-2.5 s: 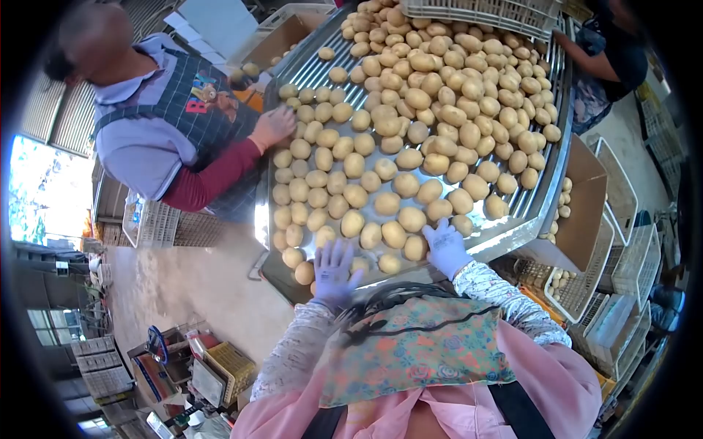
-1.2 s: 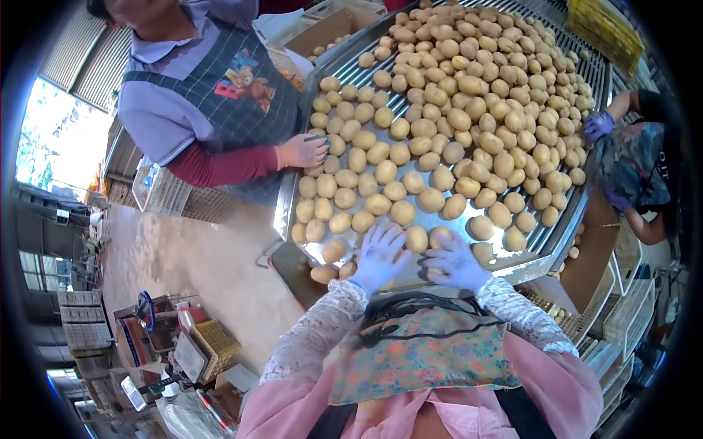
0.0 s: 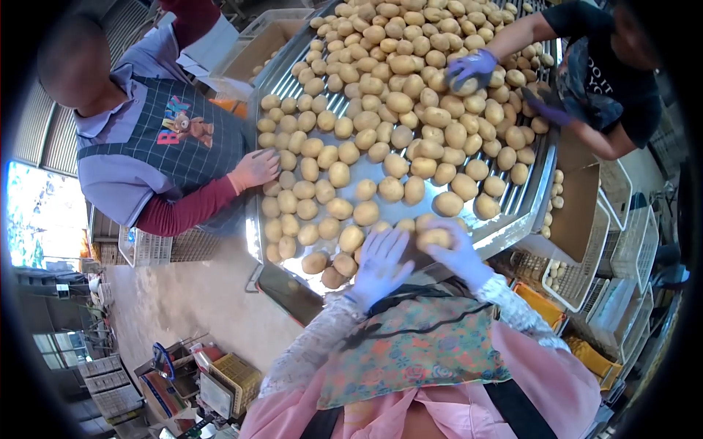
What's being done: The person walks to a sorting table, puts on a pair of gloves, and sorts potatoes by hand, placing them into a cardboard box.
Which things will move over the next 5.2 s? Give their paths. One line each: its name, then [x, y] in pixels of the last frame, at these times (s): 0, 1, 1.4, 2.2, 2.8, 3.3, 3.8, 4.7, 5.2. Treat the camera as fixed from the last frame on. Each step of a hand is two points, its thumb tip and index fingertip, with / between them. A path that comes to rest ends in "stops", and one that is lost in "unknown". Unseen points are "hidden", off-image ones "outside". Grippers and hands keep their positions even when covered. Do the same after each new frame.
yellow potato: hidden hidden hidden [444, 226] [562, 218] hidden hidden hidden hidden
left hand: [409, 264]/[400, 233] [342, 248]/[320, 231] [332, 241]/[311, 225] [390, 177]/[386, 171] [357, 282]/[358, 254] [376, 284]/[365, 253] [333, 253]/[316, 233] [328, 270]/[304, 251] [373, 229]/[361, 208]
right hand: [426, 248]/[429, 223] [387, 263]/[374, 237] [411, 178]/[408, 157] [434, 228]/[432, 214] [560, 215]/[566, 200] [445, 181]/[448, 160] [471, 235]/[469, 219] [391, 265]/[384, 235] [485, 201]/[498, 175]

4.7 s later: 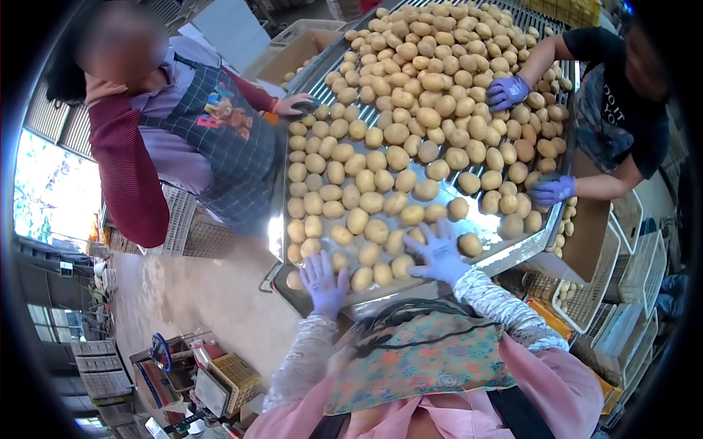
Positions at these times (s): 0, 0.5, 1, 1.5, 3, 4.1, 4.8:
left hand: [349, 272]/[327, 252] [398, 234]/[388, 213] [424, 211]/[412, 184] [363, 278]/[361, 251] [394, 276]/[379, 251] [366, 249]/[337, 233] [360, 249]/[340, 232]
right hand: [412, 270]/[408, 240] [504, 214]/[518, 190] [455, 258]/[460, 229] [543, 306]/[548, 294] [468, 230]/[474, 204] [474, 163]/[476, 143] [418, 278]/[405, 253]

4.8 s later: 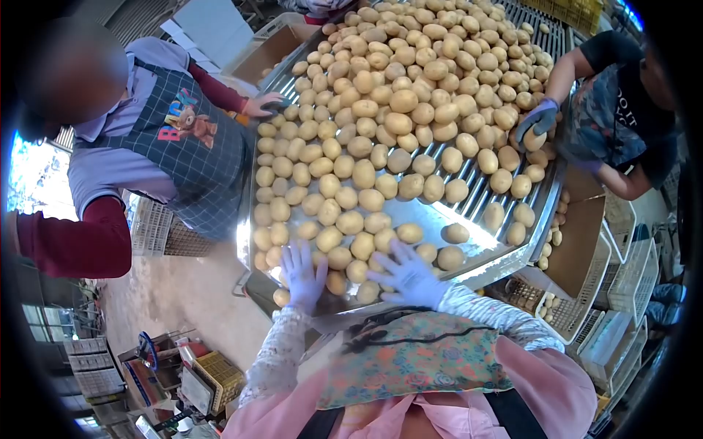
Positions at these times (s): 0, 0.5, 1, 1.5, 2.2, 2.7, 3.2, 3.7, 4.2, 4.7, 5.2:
round tan potato: hidden hidden hidden hidden [468, 254] [473, 293] [517, 354] hidden hidden hidden hidden
round yellow potato: hidden hidden hidden hidden hidden hidden hidden [461, 242] [478, 253] [520, 318] [547, 281]
left hand: [324, 261]/[304, 242] [359, 275]/[343, 243] [329, 298]/[318, 271] [375, 283]/[351, 254] [406, 227]/[400, 210] [468, 277]/[467, 246] [334, 257]/[319, 236] [326, 281]/[309, 259] [375, 252]/[357, 226] [324, 274]/[310, 248] [375, 292]/[377, 264]
right hand: [384, 294]/[369, 269] [438, 181]/[437, 158] [415, 267]/[405, 241] [404, 194]/[404, 176] [476, 237]/[465, 235] [472, 273]/[455, 260] [530, 319]/[532, 312] [455, 259]/[452, 234] [472, 266]/[478, 232] [523, 301]/[514, 306] [554, 276]/[556, 266]

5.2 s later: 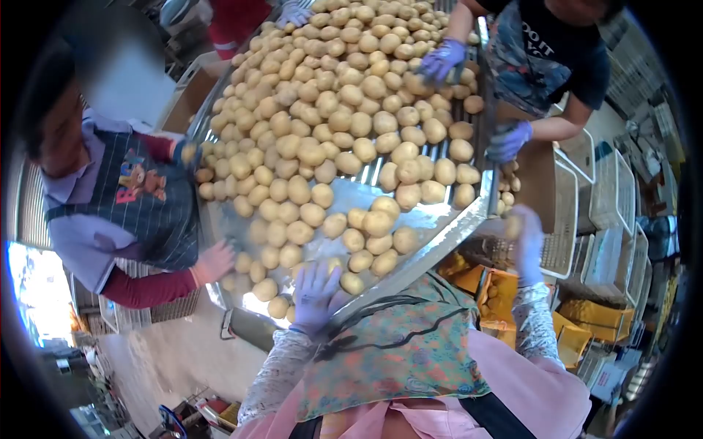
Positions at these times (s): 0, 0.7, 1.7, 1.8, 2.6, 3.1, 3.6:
oval yellow potato: hidden hidden [372, 237] [412, 233] [473, 268] [480, 288] [491, 264]
left hand: [343, 295]/[335, 268] [291, 320]/[281, 299] [363, 256]/[353, 230] [383, 276]/[374, 243] [339, 286]/[337, 258] [362, 266]/[338, 238] [352, 283]/[353, 269]
right hand: [517, 220]/[516, 210] [355, 285]/[328, 264] [387, 231]/[370, 225] [420, 215]/[401, 215] [467, 256]/[464, 257] [476, 276]/[472, 277] [500, 246]/[482, 246]

